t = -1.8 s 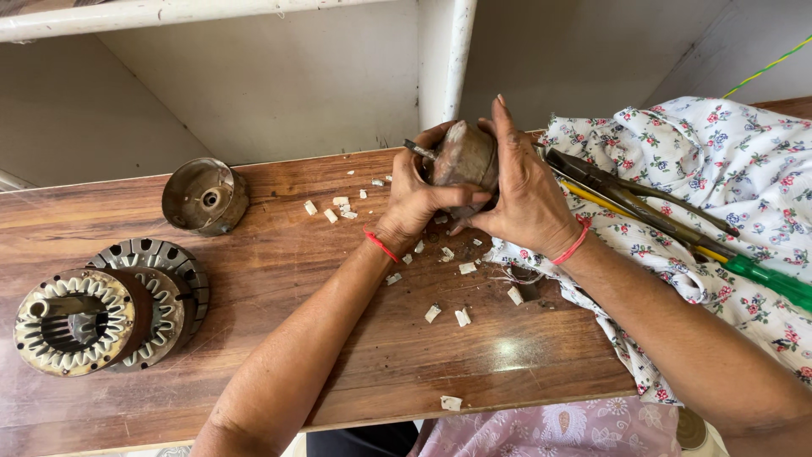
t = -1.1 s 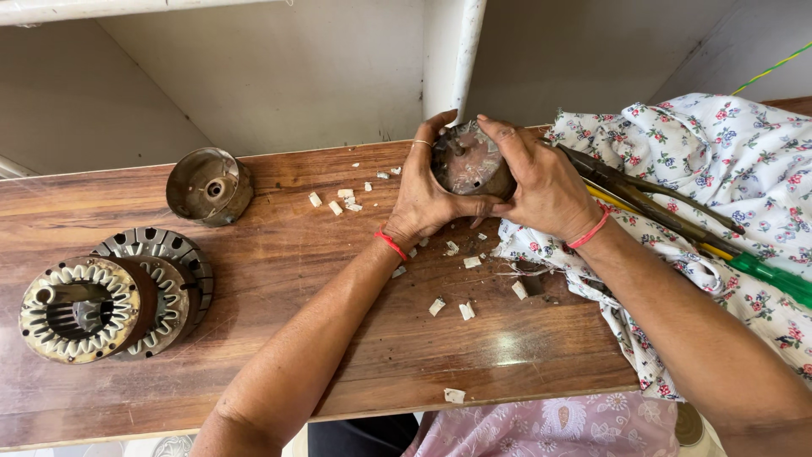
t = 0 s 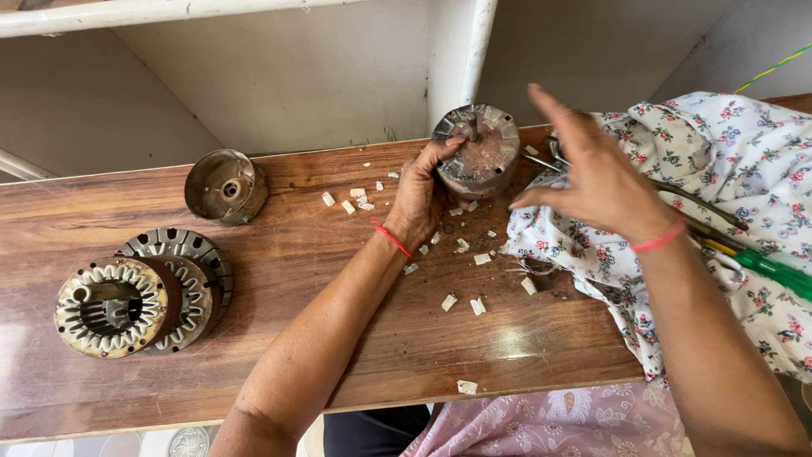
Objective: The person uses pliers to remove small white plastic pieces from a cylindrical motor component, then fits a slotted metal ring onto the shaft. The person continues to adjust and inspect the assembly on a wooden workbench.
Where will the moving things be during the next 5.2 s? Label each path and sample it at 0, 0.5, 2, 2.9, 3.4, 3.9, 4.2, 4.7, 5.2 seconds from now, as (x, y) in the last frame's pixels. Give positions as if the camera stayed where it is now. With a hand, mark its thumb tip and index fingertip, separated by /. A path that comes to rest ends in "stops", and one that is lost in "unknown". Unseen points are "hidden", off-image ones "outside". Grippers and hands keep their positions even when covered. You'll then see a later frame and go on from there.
rusty cylindrical motor with shaft: (477, 151) (482, 164) (478, 153) (485, 168) (493, 172) (492, 161) (479, 165) (472, 163) (487, 165)
pliers with dark olive handles: (679, 203) (602, 181) (549, 201) (563, 145) (629, 91) (613, 135) (615, 170) (628, 185) (628, 185)
left hand: (451, 145)/(467, 142) (456, 146)/(444, 160) (443, 137)/(440, 148) (446, 150)/(463, 152) (457, 151)/(472, 155) (451, 144)/(461, 146) (439, 140)/(461, 139) (417, 127)/(445, 128) (443, 145)/(474, 141)
right hand: (520, 208)/(541, 92) (622, 222)/(646, 178) (572, 243)/(566, 193) (586, 196)/(592, 132) (602, 155)/(629, 95) (627, 187)/(634, 130) (630, 210)/(634, 161) (530, 119)/(480, 141) (524, 117)/(496, 118)

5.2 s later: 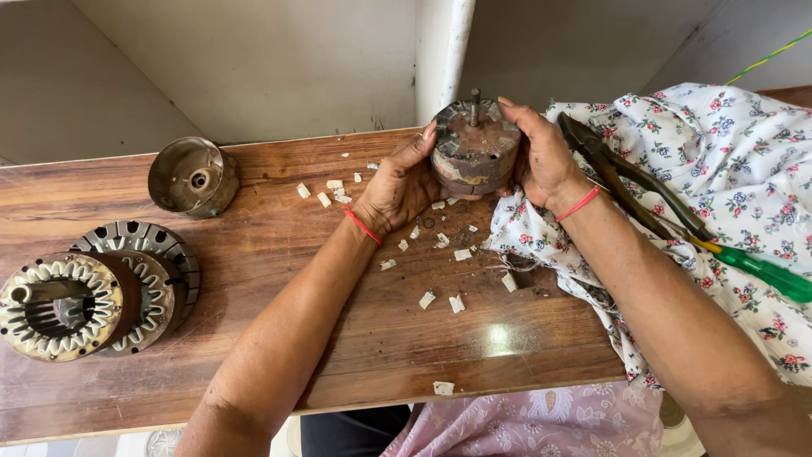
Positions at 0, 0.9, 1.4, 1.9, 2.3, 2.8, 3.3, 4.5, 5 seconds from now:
rusty cylindrical motor with shaft: (475, 149) (473, 136) (494, 137) (495, 151) (487, 154) (489, 154) (483, 157) (478, 155) (475, 157)
left hand: (427, 126)/(461, 122) (436, 123)/(454, 112) (486, 175)/(459, 115) (480, 199)/(471, 121) (487, 196)/(464, 117) (495, 202)/(463, 123) (484, 207)/(465, 128) (476, 199)/(463, 114) (472, 195)/(460, 116)
right hand: (514, 97)/(484, 98) (499, 103)/(470, 108) (565, 67)/(493, 90) (571, 65)/(520, 105) (561, 75)/(500, 120) (573, 80)/(504, 110) (568, 76)/(503, 126) (537, 70)/(485, 115) (611, 217)/(622, 165)

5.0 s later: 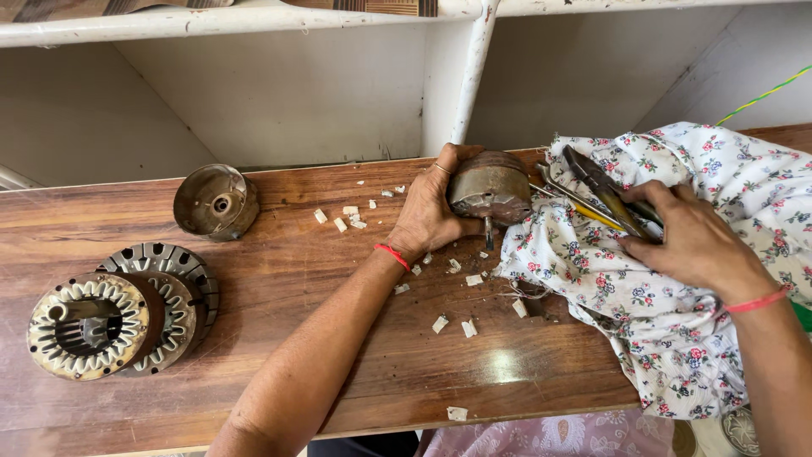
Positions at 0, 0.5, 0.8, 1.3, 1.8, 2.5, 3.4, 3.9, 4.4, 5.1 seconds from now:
pliers with dark olive handles: (614, 197) (559, 182) (554, 182) (557, 183) (573, 150) (569, 136) (584, 125) (571, 166) (568, 164) (607, 120)
right hand: (618, 248)/(627, 199) (588, 233)/(583, 166) (583, 226)/(575, 165) (585, 236)/(582, 175) (603, 216)/(601, 145) (625, 189)/(607, 115) (624, 193)/(629, 109) (610, 228)/(612, 153) (619, 208)/(612, 125) (629, 188)/(644, 112)

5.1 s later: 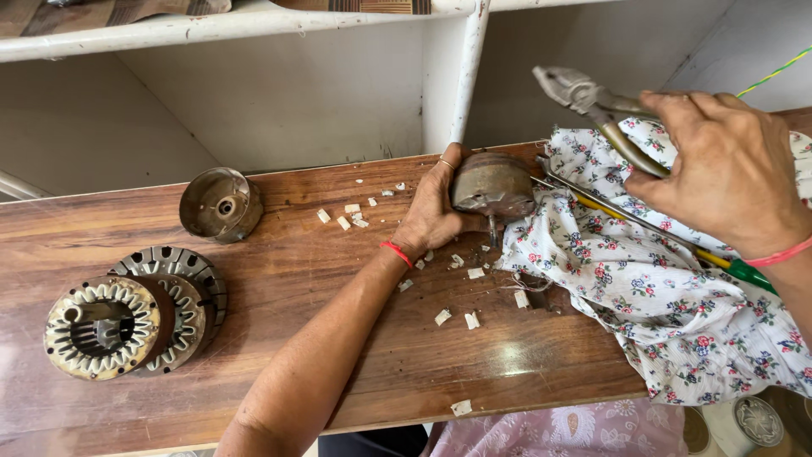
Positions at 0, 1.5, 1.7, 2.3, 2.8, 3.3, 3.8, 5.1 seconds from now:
rusty cylindrical motor with shaft: (492, 187) (485, 192) (475, 192) (469, 190) (466, 189) (471, 189) (472, 186) (487, 185)
pliers with dark olive handles: (606, 113) hidden (615, 188) (606, 184) (594, 144) (567, 149) (622, 181) (619, 183)
left hand: (491, 227)/(482, 162) (475, 224)/(481, 162) (465, 220)/(470, 163) (457, 211)/(463, 162) (459, 211)/(465, 162) (465, 214)/(469, 166) (462, 207)/(467, 157) (484, 212)/(480, 156)
right hand: (631, 181)/(643, 104) (547, 224)/(531, 148) (612, 225)/(612, 174) (621, 231)/(631, 191) (608, 187)/(615, 126) (584, 187)/(590, 134) (639, 214)/(650, 175) (641, 223)/(636, 170)

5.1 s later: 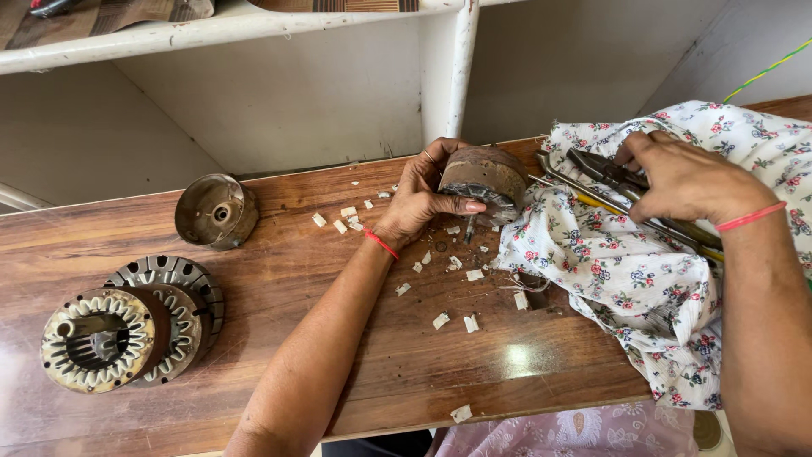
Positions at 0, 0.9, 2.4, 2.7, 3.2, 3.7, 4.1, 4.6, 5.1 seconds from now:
rusty cylindrical motor with shaft: (483, 184) (475, 184) (484, 189) (489, 192) (491, 192) (496, 208) (503, 217) (485, 184) (489, 168)
pliers with dark olive handles: (618, 178) (613, 148) (581, 91) (571, 90) (608, 119) (663, 182) stops
left hand: (482, 211)/(476, 155) (471, 214)/(476, 156) (475, 216)/(480, 162) (481, 223)/(484, 167) (483, 222)/(484, 168) (480, 230)/(488, 177) (480, 245)/(516, 192) (494, 223)/(503, 145) (501, 178)/(502, 138)
right hand: (642, 217)/(635, 163) (633, 202)/(679, 156) (582, 144)/(586, 86) (581, 154)/(581, 94) (630, 169)/(635, 122) (549, 157)/(525, 144) (530, 191)/(512, 179) (515, 189)/(508, 173) (526, 201)/(514, 179)

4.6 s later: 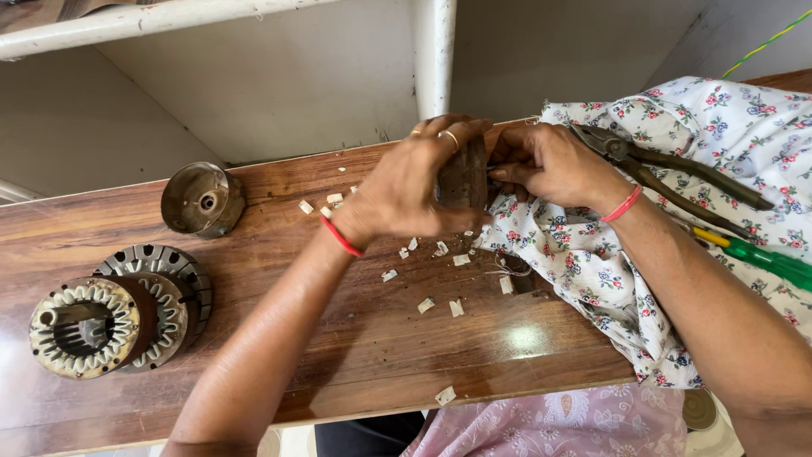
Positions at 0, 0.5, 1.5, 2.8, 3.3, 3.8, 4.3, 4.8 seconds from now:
rusty cylindrical motor with shaft: (462, 171) (465, 155) (463, 153) (457, 147) stops
pliers with dark olive handles: (647, 165) (647, 165) (647, 165) (624, 159) (604, 157) (606, 166) (617, 95) (484, 159)
left hand: (469, 211)/(476, 130) (474, 165)/(473, 122) (472, 137)/(473, 119) (477, 164)/(424, 107) (478, 165)/(441, 127) (434, 140)/(436, 120) (436, 136)/(437, 124) (422, 124)/(440, 123)
right hand: (495, 176)/(487, 160) (506, 188)/(494, 166) (506, 185)/(500, 168) (633, 204)/(644, 152) (634, 203)/(626, 140) (642, 212)/(637, 152) (620, 156)/(656, 96) (527, 178)/(529, 134)

